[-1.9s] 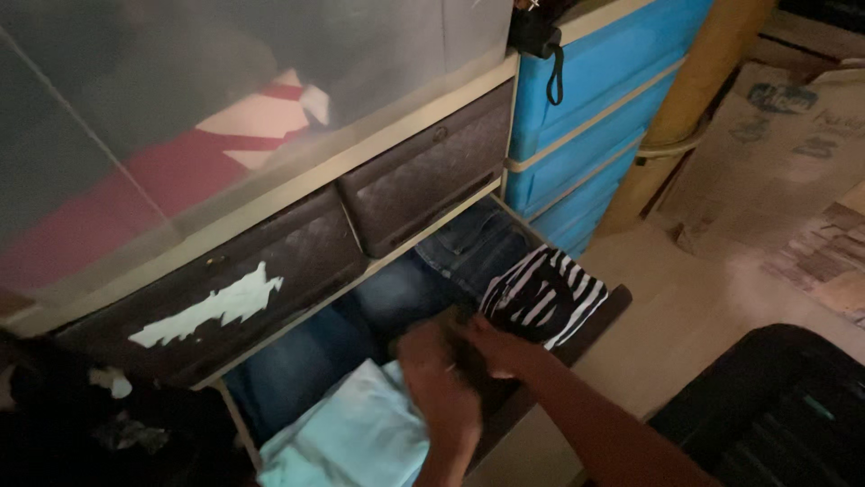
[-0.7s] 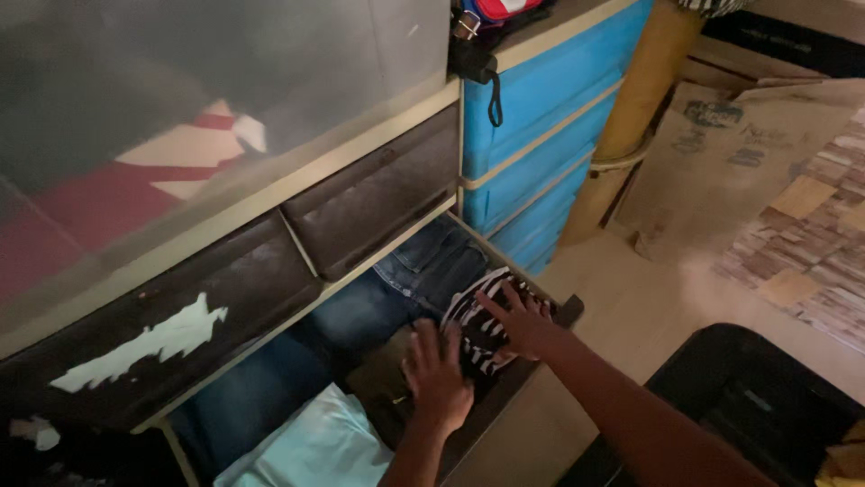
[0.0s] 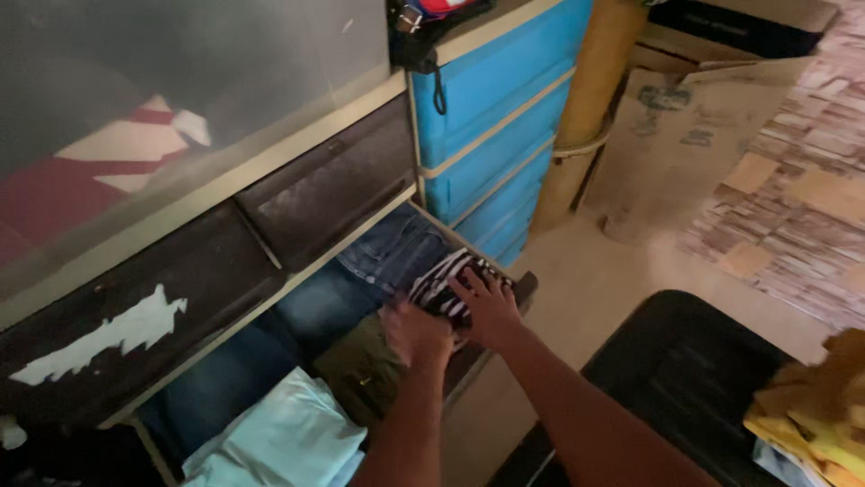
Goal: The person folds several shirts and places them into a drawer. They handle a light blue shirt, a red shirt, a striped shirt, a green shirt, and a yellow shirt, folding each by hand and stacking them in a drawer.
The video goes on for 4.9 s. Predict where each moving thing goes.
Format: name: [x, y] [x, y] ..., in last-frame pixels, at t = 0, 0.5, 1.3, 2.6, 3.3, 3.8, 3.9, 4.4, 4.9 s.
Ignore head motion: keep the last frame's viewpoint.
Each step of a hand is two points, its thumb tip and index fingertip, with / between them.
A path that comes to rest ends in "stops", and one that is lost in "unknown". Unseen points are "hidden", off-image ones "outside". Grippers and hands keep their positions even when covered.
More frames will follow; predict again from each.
folded orange and yellow shirts: [819, 399] [819, 399] [819, 399] [819, 382] [807, 349] [724, 300] [703, 296] [567, 294] [440, 312]
left hand: [436, 321]/[401, 295] [590, 295]/[583, 262] [822, 369]/[769, 372] [791, 378]/[792, 388] [760, 332]/[760, 336] [674, 358]/[689, 331] [640, 346]/[662, 323] [570, 306]/[576, 289] [377, 310]/[418, 296]
right hand: [458, 331]/[449, 276] [635, 299]/[640, 263] outside outside outside outside outside/[855, 245] [605, 286]/[623, 251] [438, 302]/[422, 294]

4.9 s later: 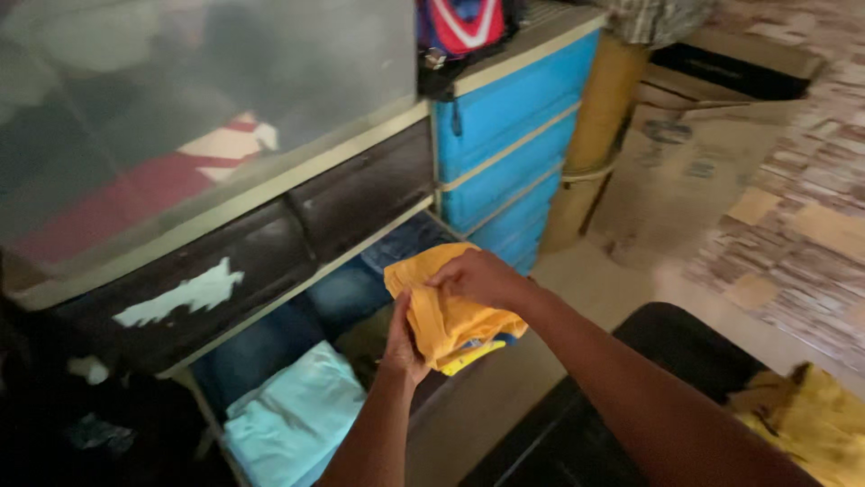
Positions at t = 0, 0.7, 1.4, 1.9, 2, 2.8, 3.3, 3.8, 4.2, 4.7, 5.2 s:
folded orange and yellow shirts: [453, 308] [397, 305] [423, 310] [445, 287] [451, 277] [456, 273] [426, 247] [409, 243] [410, 241] [406, 248] [415, 247]
left hand: [399, 293]/[434, 286] [346, 308]/[364, 311] [376, 336]/[363, 327] [376, 282]/[425, 267] [382, 270]/[426, 253] [415, 266]/[447, 262] [417, 260]/[423, 250] [406, 258]/[387, 255] [442, 277]/[410, 238] [444, 282]/[404, 244] [432, 271]/[394, 225]
right hand: [450, 288]/[437, 282] [410, 282]/[404, 297] [432, 295]/[432, 298] [457, 266]/[451, 271] [463, 251]/[458, 257] [465, 259]/[460, 250] [448, 243]/[458, 224] [419, 258]/[410, 235] [428, 259]/[421, 253] [423, 258]/[413, 249] [428, 252]/[418, 249]

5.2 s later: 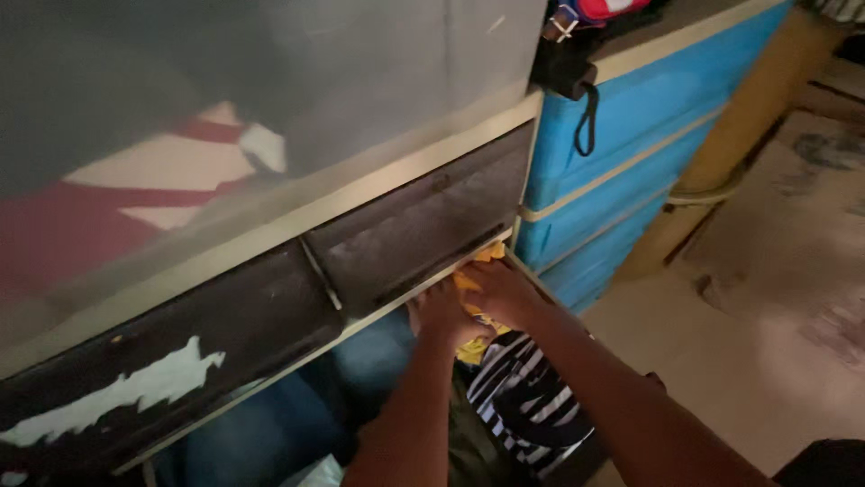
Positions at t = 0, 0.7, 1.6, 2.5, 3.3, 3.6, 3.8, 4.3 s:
left hand: [495, 342]/[447, 268] [490, 357]/[445, 273] [491, 356]/[469, 322] [618, 393]/[621, 344] outside outside outside outside
right hand: [488, 305]/[474, 299] [469, 309]/[452, 285] [489, 332]/[464, 283] [619, 391]/[627, 344] outside outside outside outside

